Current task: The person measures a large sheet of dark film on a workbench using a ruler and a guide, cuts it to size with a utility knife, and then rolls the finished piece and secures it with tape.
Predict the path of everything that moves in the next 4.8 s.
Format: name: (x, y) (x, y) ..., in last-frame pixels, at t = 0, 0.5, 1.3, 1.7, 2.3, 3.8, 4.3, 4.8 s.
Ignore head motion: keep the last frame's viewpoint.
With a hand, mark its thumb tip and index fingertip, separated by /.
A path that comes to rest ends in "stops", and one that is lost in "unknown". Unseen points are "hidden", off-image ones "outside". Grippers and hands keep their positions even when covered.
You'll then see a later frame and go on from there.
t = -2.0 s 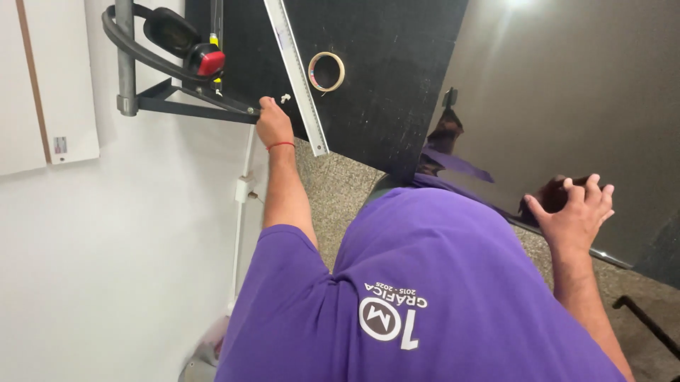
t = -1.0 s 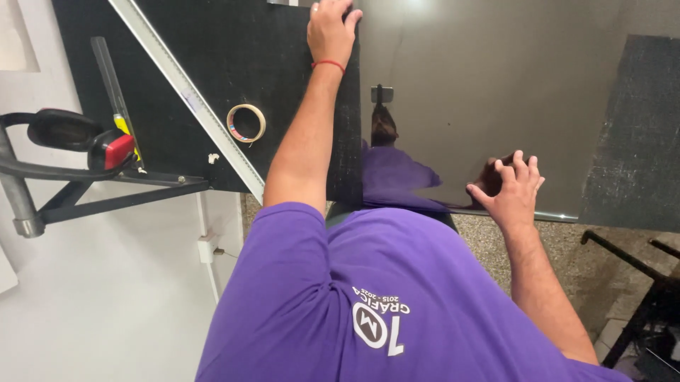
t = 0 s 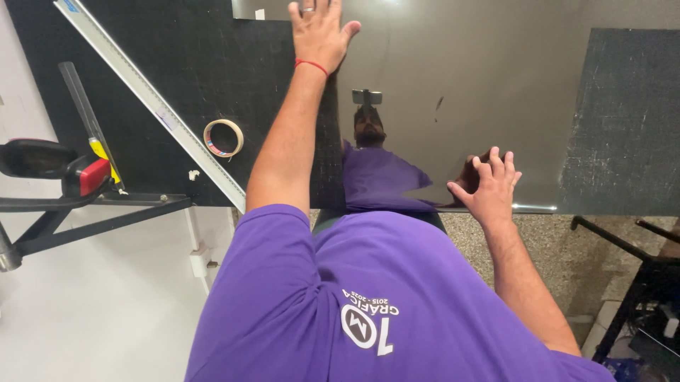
cut sheet of dark tinted film: (457, 85) (457, 85) (453, 59) (441, 67) (441, 91) (454, 58) (461, 51) (461, 46)
left hand: (358, 23)/outside (184, 76)/(181, 72) (412, 181)/(412, 142) (415, 117)/(402, 77) (419, 211)/(432, 191) (430, 175)/(438, 161) (447, 190)/(451, 175) (449, 184)/(457, 166)
right hand: (450, 188)/(475, 160) (452, 186)/(478, 159) (459, 161)/(477, 130) (465, 189)/(480, 161) (455, 218)/(465, 189) (472, 201)/(471, 177) (495, 191)/(487, 179) (499, 189)/(490, 176)

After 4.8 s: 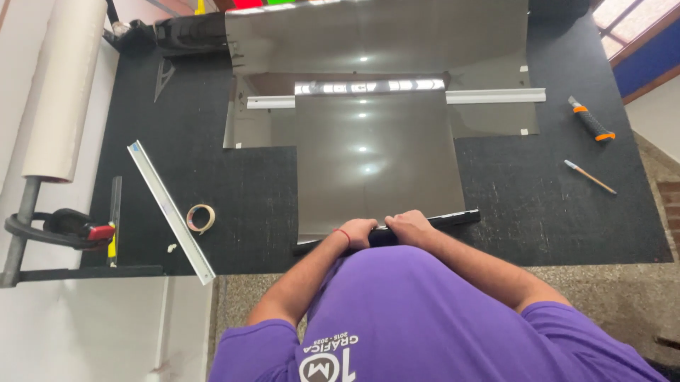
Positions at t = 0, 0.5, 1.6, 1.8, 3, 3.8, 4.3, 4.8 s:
cut sheet of dark tinted film: (377, 164) (374, 161) (374, 184) (374, 186) (374, 165) (410, 200) (475, 338) outside
left hand: (370, 245)/(375, 232) (368, 237)/(375, 229) (278, 214)/(292, 207) (283, 218)/(294, 212) (363, 246)/(367, 238) (388, 274)/(394, 266) (410, 364)/(421, 361) outside
right hand: (398, 238)/(392, 231) (394, 238)/(390, 231) (402, 244)/(397, 231) (403, 243)/(397, 231) (403, 243)/(394, 235) (423, 296)/(421, 282) outside outside

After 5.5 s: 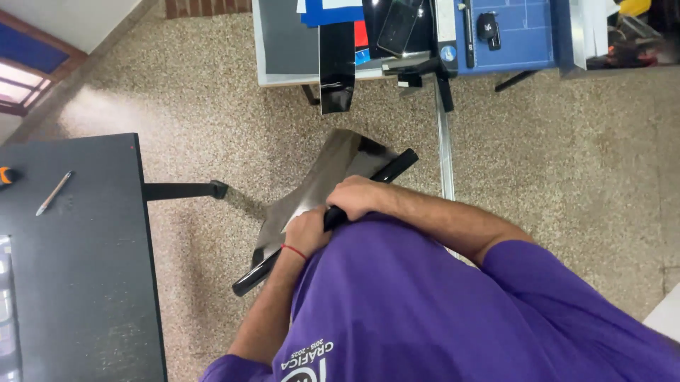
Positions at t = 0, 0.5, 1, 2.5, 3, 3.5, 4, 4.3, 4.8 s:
cut sheet of dark tinted film: (324, 202) (347, 155) (355, 178) (363, 198) (364, 195) (362, 190) (358, 190) (355, 187) (353, 186)
left hand: (327, 234)/(322, 218) (355, 195)/(345, 184) (370, 195)/(359, 191) (372, 209)/(359, 199) (375, 207)/(359, 196) (375, 201)/(358, 190) (367, 205)/(350, 192) (370, 202)/(350, 188) (359, 202)/(344, 189)
right hand: (348, 210)/(342, 213) (415, 28)/(375, 51) (419, 24)/(390, 11) (372, 185)/(355, 183) (376, 187)/(361, 188) (371, 173)/(360, 176) (365, 177)/(353, 178) stops

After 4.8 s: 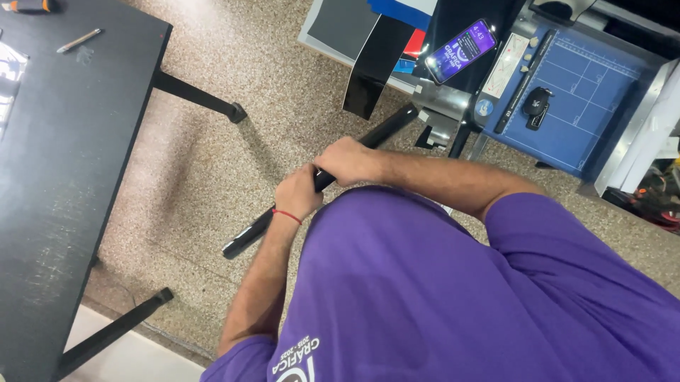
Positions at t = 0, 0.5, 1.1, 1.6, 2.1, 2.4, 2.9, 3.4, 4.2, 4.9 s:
cut sheet of dark tinted film: (322, 179) (322, 179) (322, 179) (316, 181) (308, 174) (311, 173) (316, 174) (305, 178) (258, 199) (158, 243)
left hand: (319, 196)/(314, 178) (322, 197)/(315, 177) (321, 197)/(314, 177) (314, 194)/(306, 176) (307, 190)/(296, 173) (308, 192)/(297, 174) (308, 186)/(301, 174) (300, 191)/(292, 177) (247, 216)/(239, 208) (161, 256)/(146, 251)
right hand: (339, 178)/(325, 170) (339, 178)/(328, 169) (341, 175)/(329, 169) (333, 176)/(320, 167) (323, 173)/(309, 164) (328, 171)/(313, 161) (331, 177)/(318, 163) (321, 177)/(308, 166) (273, 197)/(258, 184) (172, 231)/(156, 227)

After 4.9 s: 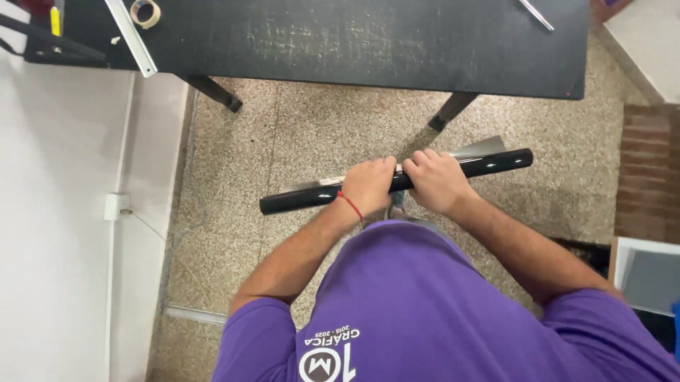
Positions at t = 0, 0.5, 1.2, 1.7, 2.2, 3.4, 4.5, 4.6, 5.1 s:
cut sheet of dark tinted film: (398, 178) (363, 92) (290, 30) (275, 8) outside (285, 7) outside outside outside
left hand: (387, 186)/(388, 171) (351, 98)/(352, 89) (284, 41)/(261, 15) (59, 26)/(108, 9) (160, 1)/(156, 10) outside outside outside outside
right hand: (415, 188)/(414, 171) (383, 101)/(377, 84) (309, 42)/(309, 27) (278, 5)/outside outside (323, 39)/(320, 34) outside outside outside

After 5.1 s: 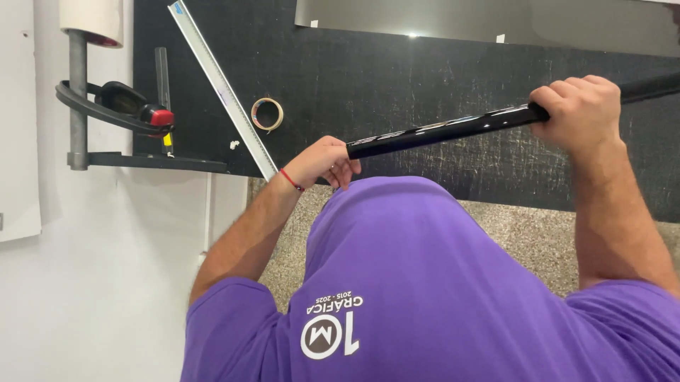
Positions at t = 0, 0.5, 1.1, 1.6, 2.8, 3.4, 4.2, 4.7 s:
cut sheet of dark tinted film: (515, 117) (500, 118) (435, 150) (407, 158) (501, 119) (404, 148) (406, 147) (408, 132)
roll of masking tape: (267, 114) (267, 114) (267, 114) (267, 114) (267, 114) (339, 111) (413, 138) (407, 148)
left hand: (348, 156)/(354, 164) (329, 109)/(376, 114) (405, 156)/(400, 151) (379, 159)/(382, 156) (361, 107)/(403, 115) (330, 131)/(333, 122) (391, 141)/(386, 144) (389, 143)/(375, 145)
right hand: (546, 98)/(538, 105) (516, 112)/(511, 112) (439, 165)/(440, 150) (411, 171)/(422, 157) (465, 112)/(469, 124) (417, 167)/(415, 139) (414, 170)/(430, 168) (412, 159)/(427, 159)

